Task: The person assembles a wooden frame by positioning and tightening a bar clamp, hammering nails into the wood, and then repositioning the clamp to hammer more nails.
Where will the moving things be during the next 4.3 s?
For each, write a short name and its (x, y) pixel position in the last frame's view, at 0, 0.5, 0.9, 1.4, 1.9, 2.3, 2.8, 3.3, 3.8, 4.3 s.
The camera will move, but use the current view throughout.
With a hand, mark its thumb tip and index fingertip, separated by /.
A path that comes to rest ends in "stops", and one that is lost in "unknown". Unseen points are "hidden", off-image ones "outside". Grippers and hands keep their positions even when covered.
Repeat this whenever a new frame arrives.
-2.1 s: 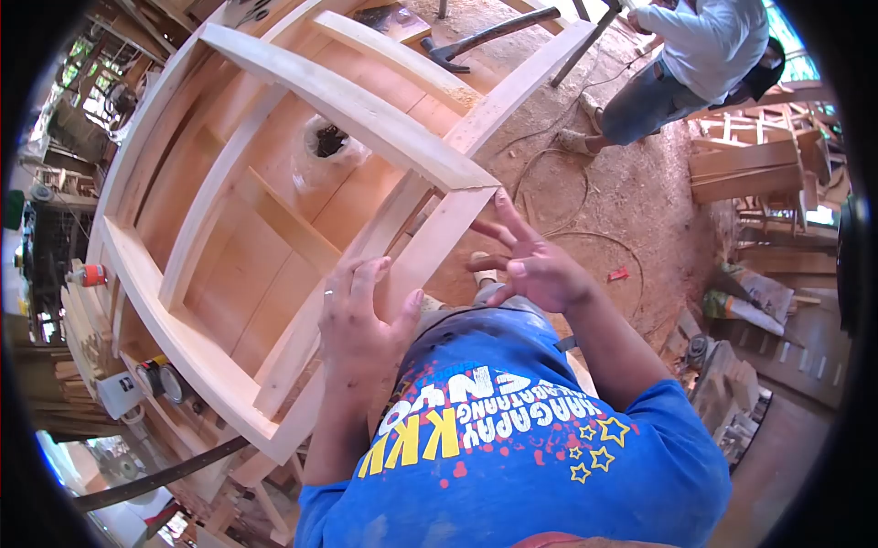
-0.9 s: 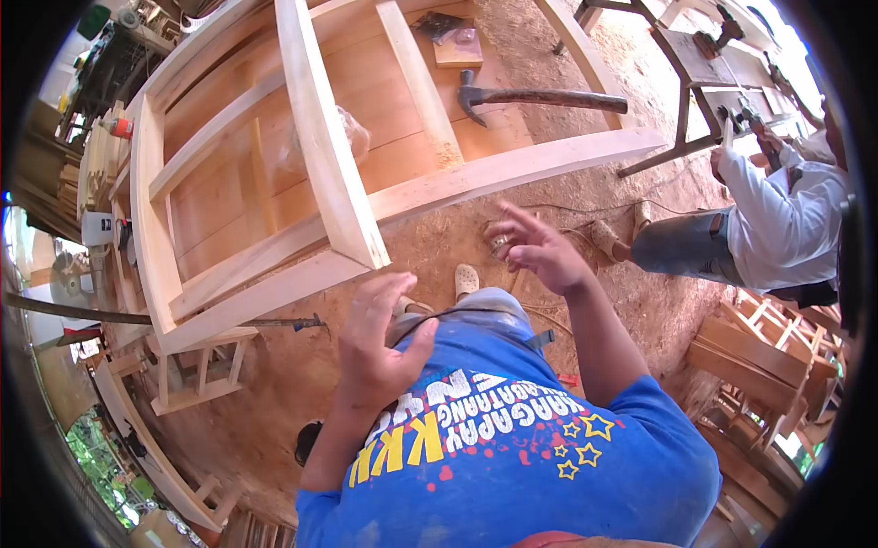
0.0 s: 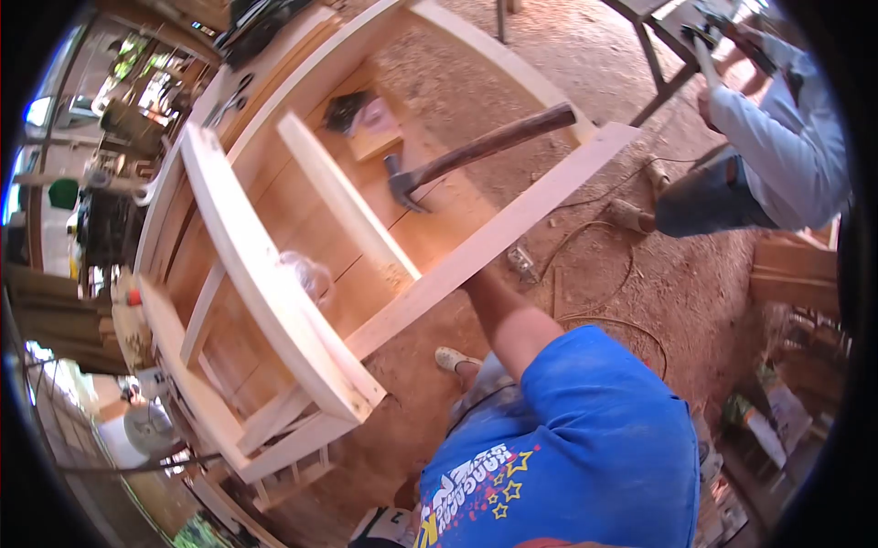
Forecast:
left hand: (426, 477)/(424, 474) (404, 468)/(401, 458) (410, 472)/(408, 463) (404, 462)/(406, 455) (398, 456)/(399, 448) (409, 454)/(409, 443) (420, 397)/(420, 403) (412, 363)/(416, 367) (411, 313)/(437, 305) (428, 256)/(444, 240)
right hand: (428, 262)/(426, 253) (424, 265)/(413, 268) (433, 267)/(420, 263) (452, 290)/(442, 274) (465, 284)/(454, 271) (498, 277)/(494, 266) (589, 338)/(596, 348) (599, 355)/(603, 365) (616, 341)/(619, 342) (659, 342)/(663, 344)

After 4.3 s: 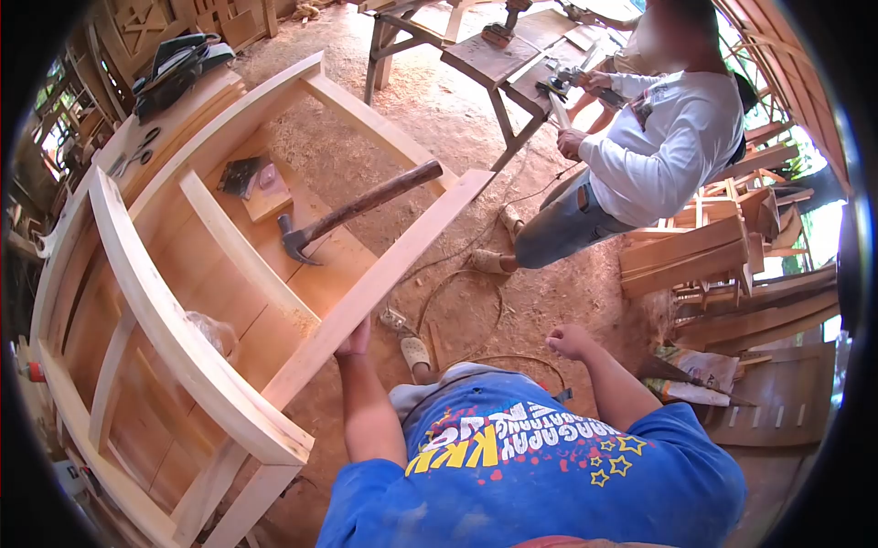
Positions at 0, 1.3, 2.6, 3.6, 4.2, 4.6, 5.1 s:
left hand: (322, 309)/(334, 293) (339, 315)/(353, 301) (407, 306)/(422, 312) (446, 291)/(463, 291) (468, 293)/(469, 278) (456, 295)/(501, 302) (521, 330)/(509, 283)
right hand: (548, 342)/(551, 343) (525, 347)/(531, 359) (453, 335)/(454, 309) (487, 284)/(463, 272) (489, 267)/(476, 270) (482, 274)/(470, 268) (502, 286)/(451, 298)

